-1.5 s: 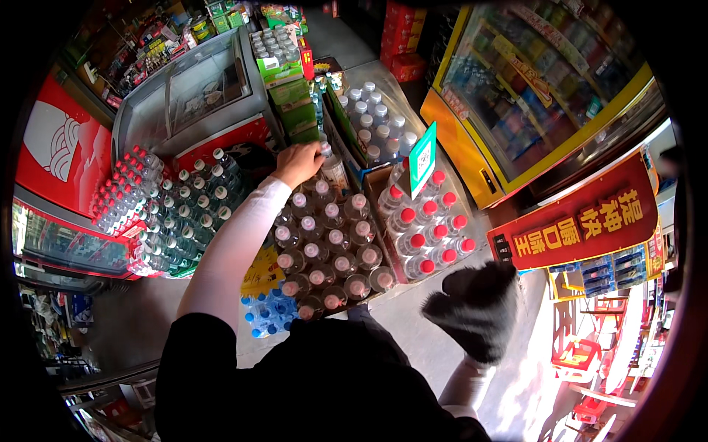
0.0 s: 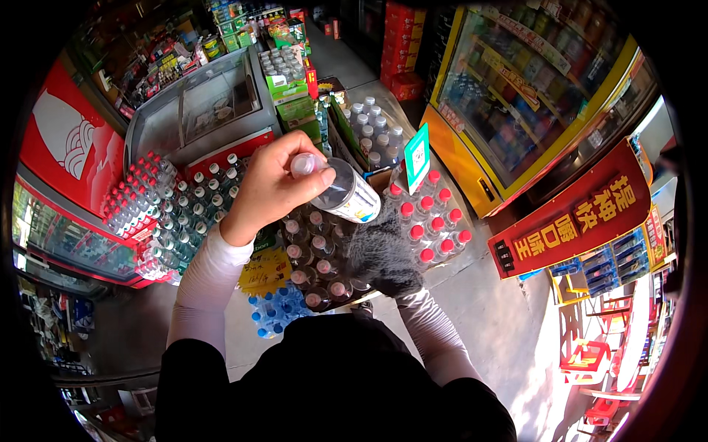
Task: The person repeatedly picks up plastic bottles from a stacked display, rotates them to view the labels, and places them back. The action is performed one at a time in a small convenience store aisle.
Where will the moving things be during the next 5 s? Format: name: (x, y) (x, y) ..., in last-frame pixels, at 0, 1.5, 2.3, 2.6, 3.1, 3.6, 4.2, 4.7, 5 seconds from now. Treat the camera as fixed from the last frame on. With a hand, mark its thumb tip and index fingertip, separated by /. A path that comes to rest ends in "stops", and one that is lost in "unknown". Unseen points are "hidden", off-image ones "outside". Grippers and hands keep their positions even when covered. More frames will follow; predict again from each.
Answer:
clear bottle with pink cap: (341, 190) (356, 169) (343, 189) stops
clear bottle with pink cap: hidden hidden (321, 199) (320, 182) (305, 188) (319, 218) (260, 201) (304, 168) (317, 176)
left hand: (331, 172)/(317, 167) (358, 160)/(351, 151) (330, 196)/(324, 186) (320, 170)/(311, 164) (289, 172)/(275, 170) (326, 216)/(321, 199) (245, 176)/(234, 168) (298, 157)/(285, 150) (321, 160)/(308, 154)
right hand: (338, 233)/(356, 196) (461, 307)/(471, 299) (443, 287)/(453, 278) (395, 259)/(413, 235) (311, 214)/(324, 185) (362, 222)/(361, 200) (371, 195)/(367, 181) (342, 193)/(331, 179) (347, 196)/(337, 178)

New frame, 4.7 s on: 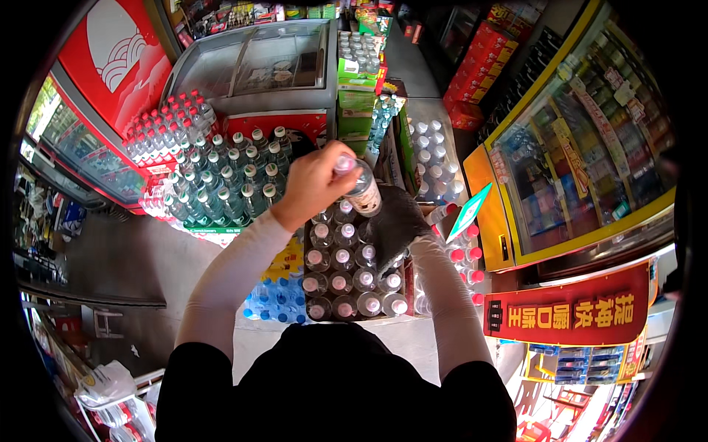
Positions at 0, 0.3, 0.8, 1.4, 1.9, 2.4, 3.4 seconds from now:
clear bottle with pink cap: (358, 186) (363, 192) (353, 206) (345, 198) (338, 190) stops
clear bottle with pink cap: (363, 186) (363, 186) (363, 186) (379, 180) (373, 166) (309, 219) (368, 165)
left hand: (356, 171)/(345, 159) (373, 176)/(363, 166) (375, 208)/(366, 194) (371, 185)/(365, 171) (371, 159)/(353, 152) (313, 178)/(291, 177) (383, 146)/(372, 129)
right hand: (378, 212)/(372, 194) (382, 217)/(378, 196) (383, 227)/(385, 200) (398, 269)/(414, 230) (385, 285)/(408, 233) (329, 235)/(343, 209) (406, 309)/(409, 297)

